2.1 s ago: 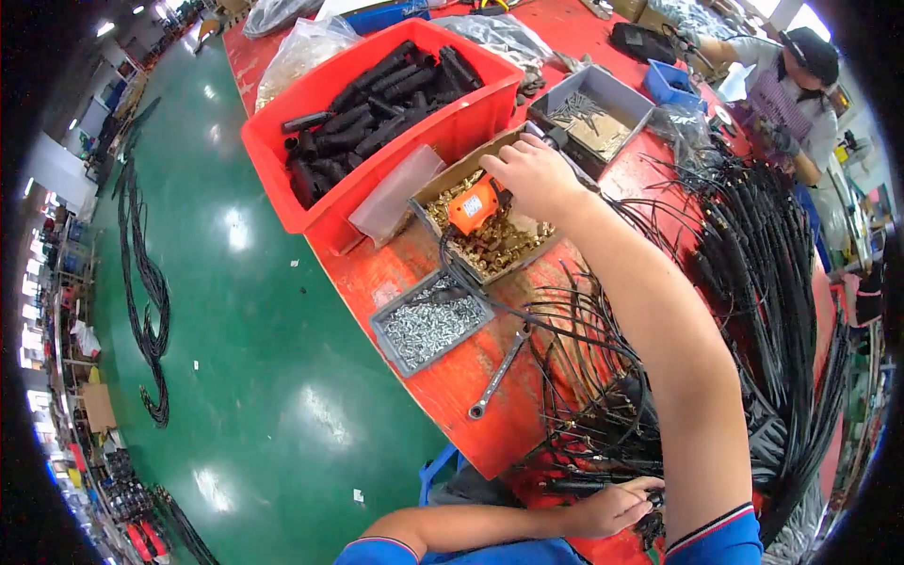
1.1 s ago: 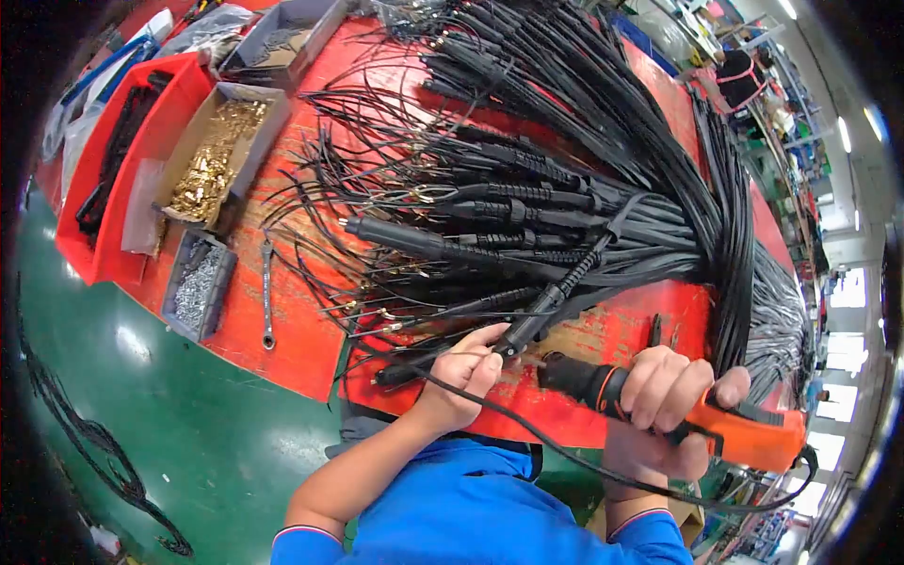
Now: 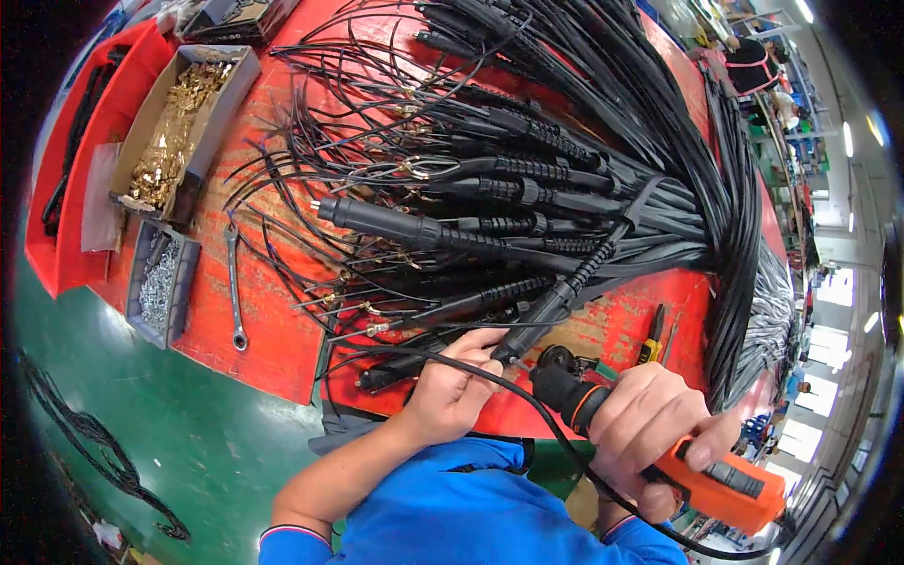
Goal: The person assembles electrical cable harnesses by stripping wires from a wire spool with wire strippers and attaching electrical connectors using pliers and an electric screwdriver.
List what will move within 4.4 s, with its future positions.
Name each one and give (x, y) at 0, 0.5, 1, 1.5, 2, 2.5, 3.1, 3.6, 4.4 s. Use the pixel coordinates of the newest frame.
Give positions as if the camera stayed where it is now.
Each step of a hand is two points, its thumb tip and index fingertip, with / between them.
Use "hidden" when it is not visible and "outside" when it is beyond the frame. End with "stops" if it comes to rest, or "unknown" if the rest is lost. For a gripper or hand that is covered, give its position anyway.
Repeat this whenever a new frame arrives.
orange and black electric screwdriver: (653, 445) (650, 441) (695, 440) (602, 321) (652, 337) (745, 414) (695, 466) (683, 461) (682, 451)
black cable with connector housing: (575, 282) (573, 284) (572, 283) (565, 311) (579, 289) (577, 284) (580, 289) (587, 284) (587, 285)
left hand: (499, 368)/(513, 364) (504, 371)/(508, 380) (494, 365)/(496, 380) (510, 387)/(520, 383) (566, 329)/(564, 271) (578, 341)/(565, 283) (576, 277)/(591, 309) (590, 285)/(584, 315) (598, 290)/(587, 317)
right hand: (641, 503)/(703, 455) (634, 499)/(675, 452) (687, 475)/(731, 416) (612, 333)/(571, 280) (633, 355)/(631, 313) (742, 426)/(766, 422) (694, 509)/(726, 464) (694, 507)/(732, 458) (681, 496)/(715, 452)

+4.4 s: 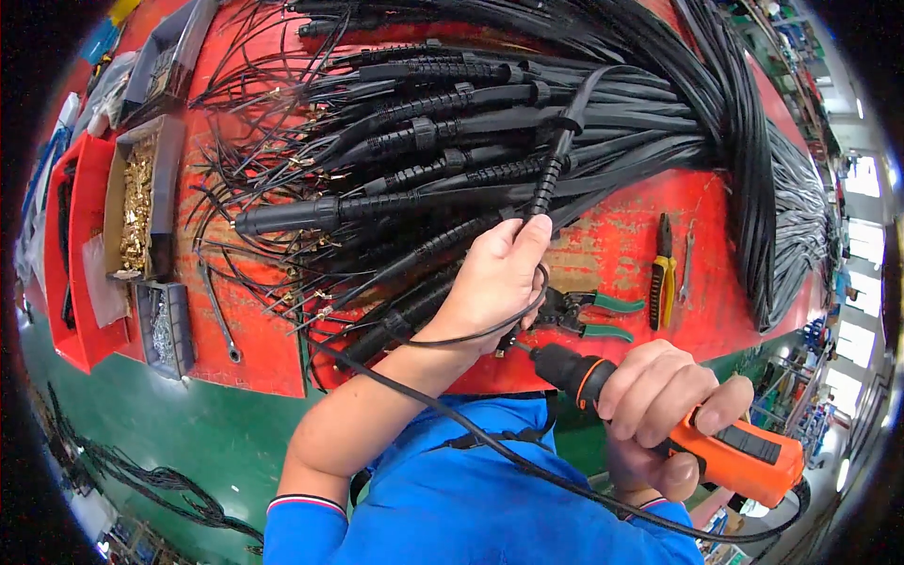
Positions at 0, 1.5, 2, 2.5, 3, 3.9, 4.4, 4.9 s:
orange and black electric screwdriver: (667, 417) (661, 418) (682, 448) (705, 416) (673, 489) (129, 237) stops
black cable with connector housing: (538, 212) (543, 216) (541, 208) (531, 201) (530, 201) (504, 246) (489, 270) (511, 222)
left hand: (550, 214)/(551, 249) (551, 223)/(552, 259) (540, 213)/(549, 249) (519, 199)/(541, 234) (512, 188)/(544, 225) (516, 288)/(525, 259) (462, 296)/(500, 293) (451, 311)/(487, 306)
right hand: (667, 480)/(716, 418) (652, 491)/(680, 427) (664, 537)/(703, 482) (722, 496)/(778, 399) outside/(741, 531) (141, 249)/(116, 265) (179, 232)/(140, 224) (588, 233)/(575, 218)

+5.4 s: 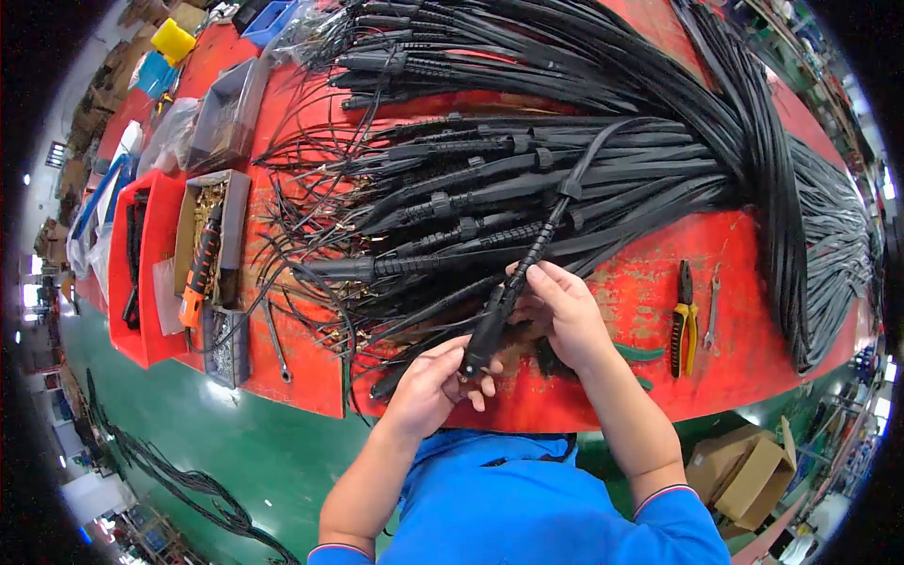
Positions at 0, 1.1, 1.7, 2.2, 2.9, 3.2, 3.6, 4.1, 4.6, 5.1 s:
black cable with connector housing: (523, 268) (526, 279) (528, 280) (533, 285) (532, 289) (530, 290) (537, 282) (523, 290) (522, 292) (528, 279)
left hand: (466, 347)/(495, 333) (496, 347)/(503, 320) (498, 347)/(503, 318) (488, 421)/(489, 406) (570, 215)/(575, 248) (569, 220)/(574, 252) (529, 260)/(553, 280) (497, 338)/(514, 342) (501, 335)/(516, 343) (497, 331)/(521, 337)
right hand: (536, 269)/(514, 269) (554, 259)/(532, 263) (558, 219)/(547, 227) (565, 207)/(553, 224) (568, 207)/(562, 229) (568, 204)/(561, 229) (578, 228)/(553, 207) (542, 257)/(525, 255) (533, 274)/(517, 273) (599, 167)/(573, 188)

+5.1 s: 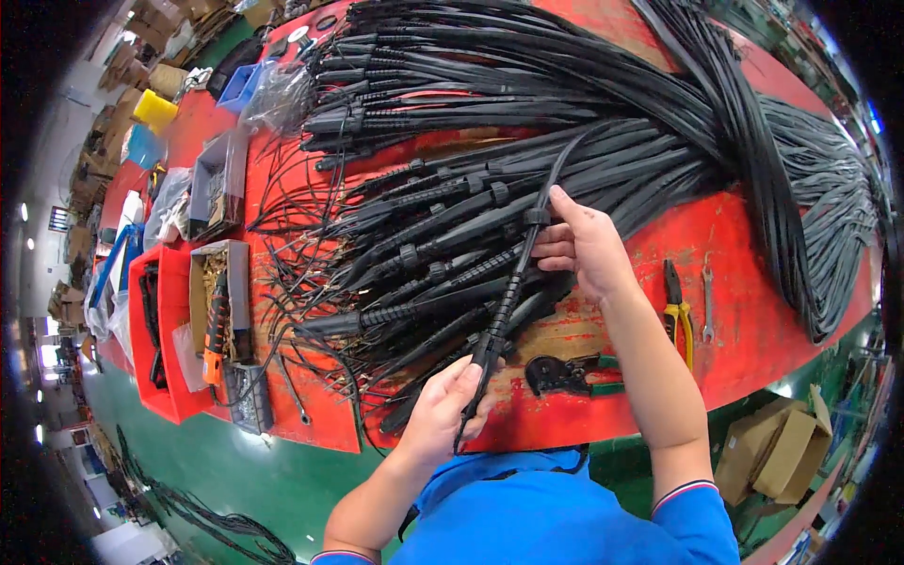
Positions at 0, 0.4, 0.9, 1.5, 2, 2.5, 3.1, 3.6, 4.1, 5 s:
black cable with connector housing: (504, 311) (508, 311) (506, 313) (501, 314) (504, 319) (507, 318) (498, 318) (502, 315) (487, 315) (362, 88)
left hand: (478, 365)/(506, 365) (482, 367)/(505, 365) (482, 369)/(506, 368) (479, 368)/(503, 369) (485, 368)/(499, 376) (483, 367)/(503, 373) (482, 361)/(493, 380) (475, 358)/(504, 373) (444, 346)/(486, 357) (310, 86)/(323, 97)
right hand: (560, 189)/(542, 213) (538, 199)/(539, 226) (528, 275)/(512, 279) (510, 312)/(487, 312) (507, 327)/(484, 322) (492, 328)/(484, 323) (495, 327)/(475, 328) (511, 327)/(471, 327) (493, 310)/(472, 308) (533, 139)/(537, 108)

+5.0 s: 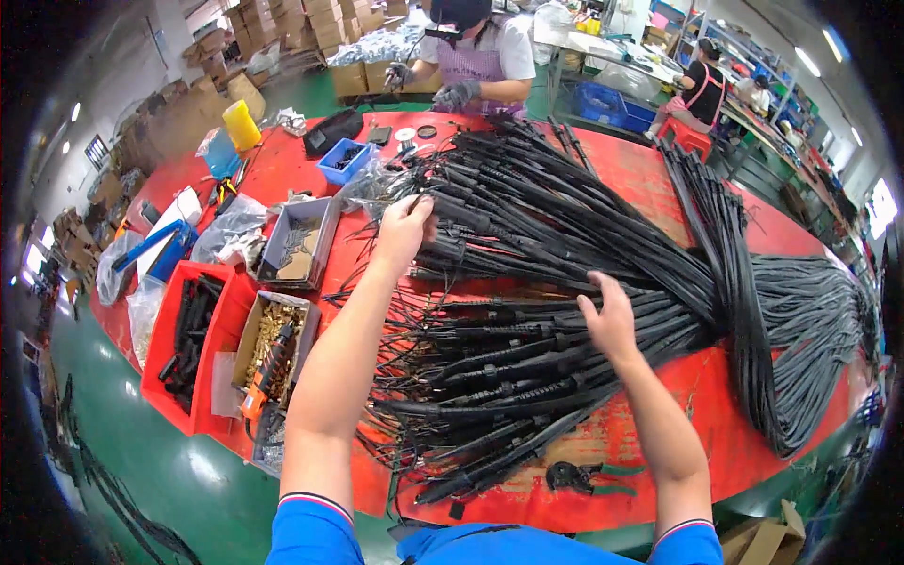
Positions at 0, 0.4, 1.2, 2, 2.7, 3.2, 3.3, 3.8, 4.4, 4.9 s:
black cable with connector housing: (473, 229) (472, 248) hidden hidden hidden hidden hidden hidden hidden hidden
black cable with ribbed sleeve and brass terminal: hidden (511, 312) (478, 300) (550, 425) (561, 415) (572, 417) (573, 419) stops
left hand: (424, 203)/(429, 217) (409, 272)/(409, 265) (406, 318)/(397, 329) (511, 484)/(514, 475) (518, 486)/(528, 489) (534, 488)/(532, 467) (534, 488)/(529, 463) (532, 489)/(538, 478) (532, 498)/(530, 482) (534, 500)/(540, 503)
right hand: (579, 299)/(587, 276) (569, 287)/(560, 253) (534, 303)/(533, 298) (589, 387)/(584, 377) (594, 385)/(587, 374) (605, 466)/(609, 444) (600, 485)/(607, 457) (603, 503)/(604, 464) (603, 494)/(603, 454) (601, 510)/(591, 486)

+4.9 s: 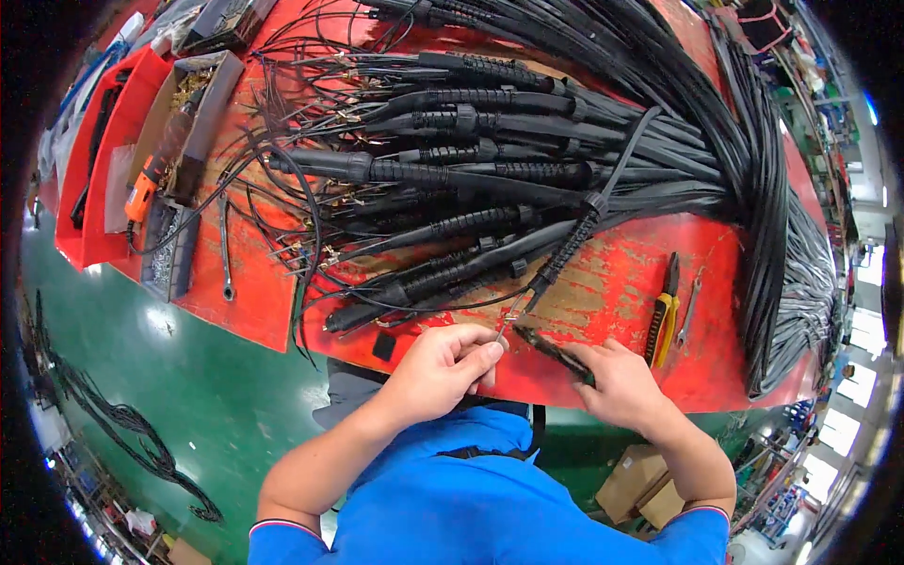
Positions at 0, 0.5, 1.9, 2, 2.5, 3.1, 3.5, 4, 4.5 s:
black cable with ribbed sleeve and brass terminal: (566, 250) (569, 251) (555, 217) (556, 216) (558, 215) (564, 208) (574, 211) (572, 206) (561, 218)
green-handled crimping pliers: (565, 357) (554, 345) (535, 346) stops
left hand: (504, 348)/(510, 355) (500, 355)/(500, 353) (531, 338)/(542, 335) (533, 337)/(544, 336) (529, 331)/(543, 338) (532, 335)/(546, 339) (533, 338)/(548, 346) (508, 331)/(523, 341) (499, 332)/(502, 310)
right hand: (583, 384)/(575, 345) (578, 366)/(574, 315) (517, 302)/(535, 287) (511, 300)/(530, 285) (516, 296)/(529, 283) (553, 310)/(539, 287) (553, 313)/(546, 300) (545, 305)/(544, 290) (542, 306)/(542, 286)

